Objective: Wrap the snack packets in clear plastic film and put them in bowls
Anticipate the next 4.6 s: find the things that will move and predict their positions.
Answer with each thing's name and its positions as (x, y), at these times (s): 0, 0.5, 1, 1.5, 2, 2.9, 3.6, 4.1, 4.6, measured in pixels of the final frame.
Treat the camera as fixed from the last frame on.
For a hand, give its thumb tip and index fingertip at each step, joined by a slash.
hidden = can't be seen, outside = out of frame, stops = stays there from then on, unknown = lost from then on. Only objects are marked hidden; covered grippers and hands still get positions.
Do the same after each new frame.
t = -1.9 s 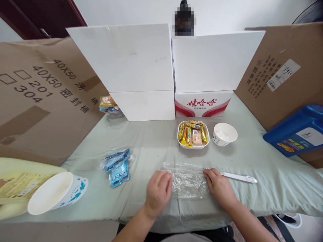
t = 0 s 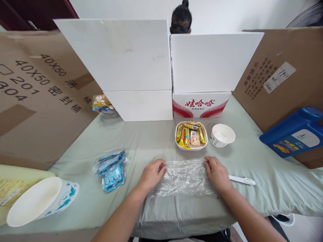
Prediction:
clear plastic film sheet: (185, 177) (191, 179) (186, 182) (184, 183) (188, 189) (186, 177) (184, 175) (185, 185) (186, 183)
left hand: (164, 167)/(165, 166) (188, 188)/(191, 171) (181, 197)/(183, 172) (156, 212)/(163, 199) (151, 202)/(157, 203) (157, 171)/(158, 167) (186, 196)/(184, 171) (175, 188)/(175, 179) (194, 238)/(198, 210)
right hand: (208, 162)/(204, 159) (205, 163)/(202, 161) (191, 184)/(189, 167) (204, 184)/(202, 172) (220, 211)/(214, 203) (213, 173)/(212, 168) (190, 191)/(188, 170) (215, 215)/(208, 197) (207, 203)/(200, 204)

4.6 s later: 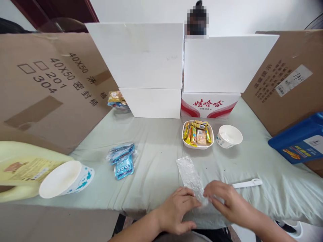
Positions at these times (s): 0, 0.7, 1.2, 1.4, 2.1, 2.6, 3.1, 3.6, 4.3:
clear plastic film sheet: (191, 178) (186, 174) (189, 178) (190, 178) (191, 178) (189, 175) (188, 176) (190, 186) (195, 180)
left hand: (196, 229)/(201, 204) (188, 198)/(190, 181) (185, 168)/(187, 167) (186, 171)/(189, 166) (184, 172)/(189, 163) (175, 158)/(175, 157) (180, 162)/(179, 165) (187, 178)/(186, 177) (192, 182)/(192, 166)
right hand: (210, 197)/(203, 198) (186, 162)/(184, 157) (190, 164)/(188, 156) (196, 178)/(193, 167) (205, 192)/(200, 184) (200, 179)/(197, 178) (199, 180)/(196, 177) (191, 178)/(189, 170) (200, 188)/(199, 185)

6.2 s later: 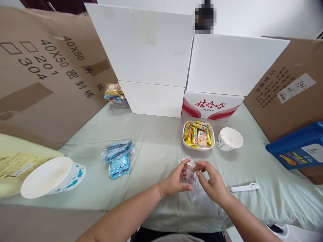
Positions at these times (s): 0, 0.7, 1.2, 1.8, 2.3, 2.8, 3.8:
clear plastic film sheet: (193, 182) (194, 178) (196, 178) (194, 174) (198, 184) (197, 194) (197, 179)
left hand: (191, 186)/(192, 160) (187, 166)/(191, 155) (190, 162)/(194, 155) (189, 160)/(191, 162) (195, 191)/(204, 175) (193, 190)/(192, 189) (196, 186)/(192, 184)
right hand: (200, 173)/(196, 164) (202, 189)/(200, 177) (203, 189)/(202, 176) (191, 210)/(190, 184) (197, 217)/(191, 199) (204, 218)/(193, 211) (200, 171)/(199, 173)

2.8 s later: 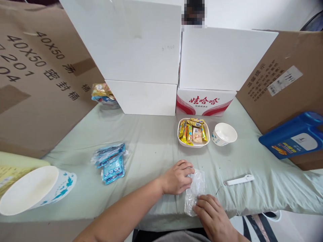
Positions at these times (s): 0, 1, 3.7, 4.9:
clear plastic film sheet: (194, 192) (194, 176) hidden hidden
clear plastic film sheet: hidden hidden (132, 141) (192, 173)
blue snack packet: hidden hidden (133, 144) (193, 180)
left hand: (190, 188)/(190, 186) (193, 183)/(189, 182) (136, 140)/(134, 145) (184, 182)/(185, 166)
right hand: (202, 214)/(191, 208) (196, 169)/(196, 170) (237, 183)/(231, 177) (241, 181)/(237, 174)

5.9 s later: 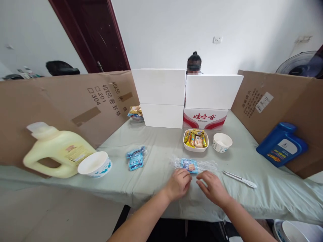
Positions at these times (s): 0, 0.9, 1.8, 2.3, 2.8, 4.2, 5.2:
clear plastic film sheet: (196, 165) (193, 171) (197, 178) (193, 176) (197, 172) (193, 188) (190, 187)
blue snack packet: (189, 165) (185, 165) (191, 178) (197, 166) (200, 140) stops
left hand: (188, 179)/(192, 178) (182, 180)/(185, 177) (182, 181)/(187, 171) (184, 184)/(186, 173) (182, 183)/(185, 173) (186, 170)/(188, 164) (162, 197)/(165, 201)
right hand: (201, 179)/(198, 178) (187, 171)/(182, 161) (191, 184)/(190, 170) (196, 168)/(198, 161) (202, 137)/(203, 132) (188, 184)/(185, 177) (215, 203)/(212, 205)

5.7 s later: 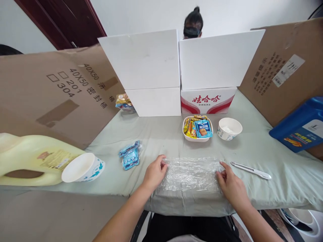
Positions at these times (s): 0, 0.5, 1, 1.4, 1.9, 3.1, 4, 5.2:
clear plastic film sheet: (193, 175) (193, 175) (193, 177) (197, 176) (192, 177) (196, 170) (201, 185) (187, 177)
left hand: (165, 165)/(166, 158) (183, 173)/(185, 166) (195, 188)/(196, 165) (192, 190)/(188, 163) (163, 196)/(168, 186) (183, 166)/(184, 159) (192, 196)/(196, 181) (191, 195)/(195, 181)
right hand: (219, 172)/(219, 164) (216, 172)/(219, 163) (192, 181)/(191, 164) (208, 176)/(213, 159) (223, 202)/(217, 187) (209, 174)/(208, 164) (232, 206)/(219, 199) (185, 162)/(183, 158)

